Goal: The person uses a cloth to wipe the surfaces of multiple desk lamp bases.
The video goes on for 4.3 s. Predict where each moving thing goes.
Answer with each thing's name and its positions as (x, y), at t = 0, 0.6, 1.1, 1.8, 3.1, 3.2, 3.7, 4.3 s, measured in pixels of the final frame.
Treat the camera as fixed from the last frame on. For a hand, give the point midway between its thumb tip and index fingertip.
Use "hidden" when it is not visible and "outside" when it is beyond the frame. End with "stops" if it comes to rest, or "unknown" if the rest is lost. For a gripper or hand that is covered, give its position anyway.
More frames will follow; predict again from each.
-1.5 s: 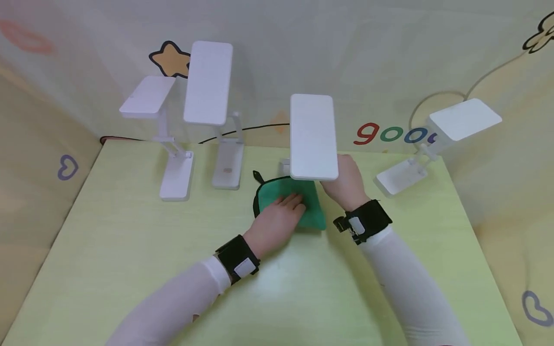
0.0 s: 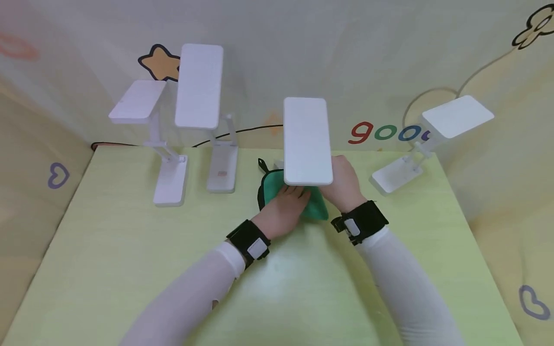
green cloth with black trim: (287, 191) (287, 205) (286, 194) (285, 201) (272, 180) (272, 180) (285, 198) (285, 196)
left hand: (307, 198) (301, 213) (301, 200) (299, 208) (302, 194) (302, 195) (302, 201) (301, 203)

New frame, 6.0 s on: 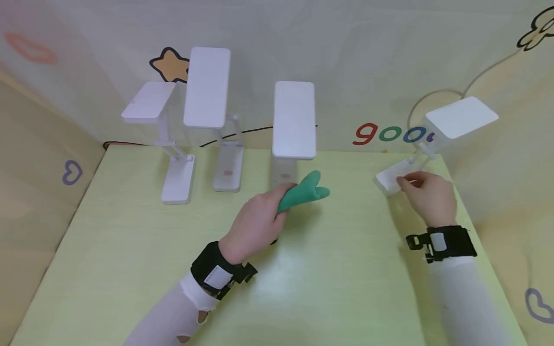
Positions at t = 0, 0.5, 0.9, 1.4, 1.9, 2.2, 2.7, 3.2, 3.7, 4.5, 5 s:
green cloth with black trim: (299, 194) (293, 187) (289, 186) (299, 195) (316, 185) (337, 198) (335, 182) (332, 199) (334, 178) (335, 190) (334, 194)
white folding desk lamp: (434, 146) (432, 146) (417, 143) (365, 150) (358, 151) stops
left hand: (294, 195) (288, 189) (285, 188) (291, 196) (322, 190) (349, 202) (347, 186) (346, 198) (350, 182) (347, 193) (347, 195)
right hand: (394, 177) (419, 157) (406, 155) (359, 157) (352, 158) stops

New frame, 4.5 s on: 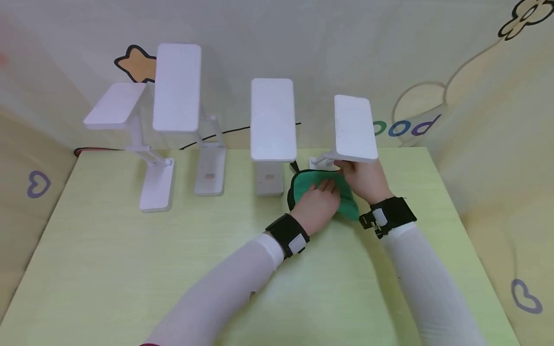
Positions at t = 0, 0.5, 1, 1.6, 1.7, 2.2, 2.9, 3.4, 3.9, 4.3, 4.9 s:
green cloth with black trim: (322, 188) (321, 193) (320, 177) (319, 197) (320, 194) (321, 188) (320, 182) (323, 192) (320, 194) (322, 181) (318, 199)

